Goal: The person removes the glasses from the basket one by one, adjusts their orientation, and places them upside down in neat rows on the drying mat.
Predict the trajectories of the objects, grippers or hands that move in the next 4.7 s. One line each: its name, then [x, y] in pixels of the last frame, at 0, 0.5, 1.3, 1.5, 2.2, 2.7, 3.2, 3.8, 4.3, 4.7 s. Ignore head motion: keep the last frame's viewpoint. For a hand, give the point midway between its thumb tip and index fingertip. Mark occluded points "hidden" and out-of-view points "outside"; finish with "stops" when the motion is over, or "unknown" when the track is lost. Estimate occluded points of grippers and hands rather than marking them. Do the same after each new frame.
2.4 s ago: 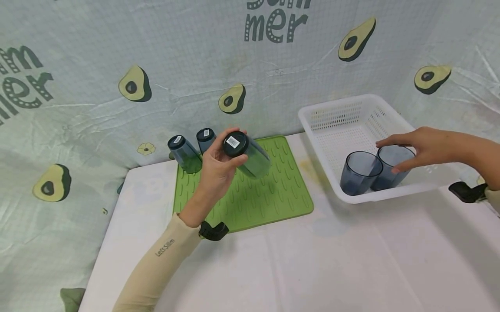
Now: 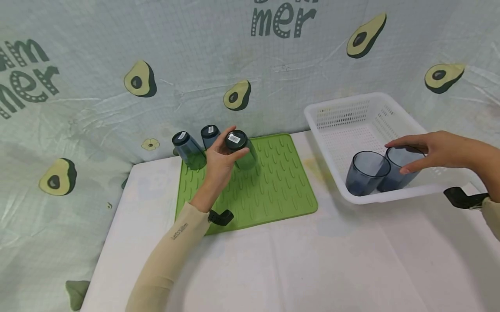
blue translucent drinking glass: [241, 150] [240, 148] [242, 141] stops
left hand: [237, 138] [237, 136] [238, 128] stops

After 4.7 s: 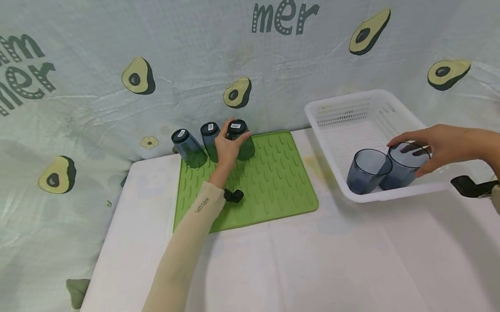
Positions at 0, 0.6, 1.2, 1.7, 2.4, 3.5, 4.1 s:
blue translucent drinking glass: [404, 166] [409, 158] [413, 152] [413, 141] [408, 133] [387, 126] [381, 124]
right hand: [397, 161] [403, 153] [409, 147] [412, 137] [413, 130] [388, 128] [382, 126]

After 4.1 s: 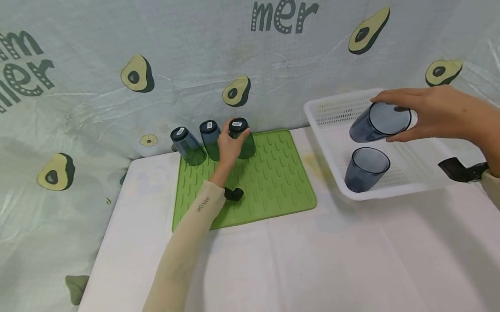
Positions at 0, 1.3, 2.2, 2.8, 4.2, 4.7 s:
blue translucent drinking glass: [380, 122] [347, 127] [333, 135] [323, 134] [314, 144] [309, 140]
left hand: [240, 123] [239, 124] [273, 135] [287, 146] [288, 152] [284, 147]
right hand: [381, 124] [348, 129] [333, 136] [328, 132] [324, 144] [323, 140]

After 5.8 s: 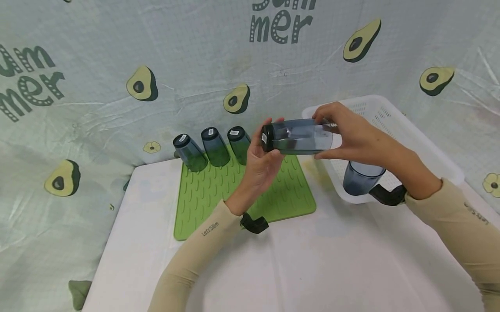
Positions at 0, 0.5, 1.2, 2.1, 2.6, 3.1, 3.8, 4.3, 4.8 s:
blue translucent drinking glass: [298, 137] [288, 137] [285, 139] [273, 139] [265, 139] [262, 140] [260, 140] [259, 140] [264, 146]
left hand: [268, 135] [263, 134] [263, 132] [264, 132] [258, 131] [256, 133] [255, 132] [254, 130] [258, 135]
right hand: [313, 140] [303, 139] [301, 142] [316, 150] [329, 157] [345, 161] [357, 171] stops

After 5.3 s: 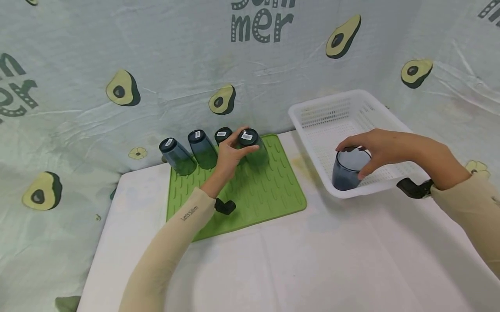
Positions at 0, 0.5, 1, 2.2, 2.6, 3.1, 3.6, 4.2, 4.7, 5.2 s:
blue translucent drinking glass: [254, 148] [256, 148] [256, 147] [259, 138] stops
blue translucent drinking glass: [351, 168] [351, 169] [350, 169] [350, 170] [350, 164] [344, 151] [341, 144] stops
left hand: [249, 136] [252, 137] [253, 135] [256, 122] [262, 124] [260, 123] [259, 125] stops
right hand: [344, 166] [344, 166] [344, 167] [344, 168] [345, 161] [339, 146] [335, 136] stops

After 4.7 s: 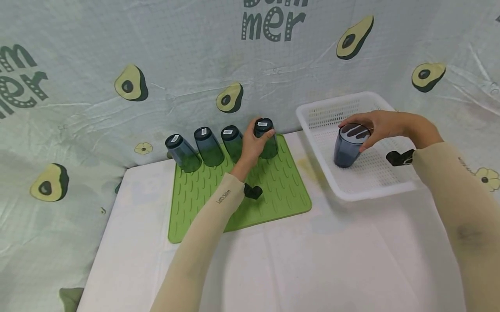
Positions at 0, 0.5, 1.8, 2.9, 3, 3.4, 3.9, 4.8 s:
blue translucent drinking glass: [351, 146] [350, 144] [352, 143] [354, 141] [354, 140] [352, 138] [349, 136] [334, 134]
left hand: [265, 124] [263, 122] [263, 123] [259, 116] [261, 117] [269, 125] [277, 138] [283, 155]
right hand: [346, 139] [343, 138] [345, 138] [347, 135] [348, 135] [346, 133] [343, 131] [329, 131]

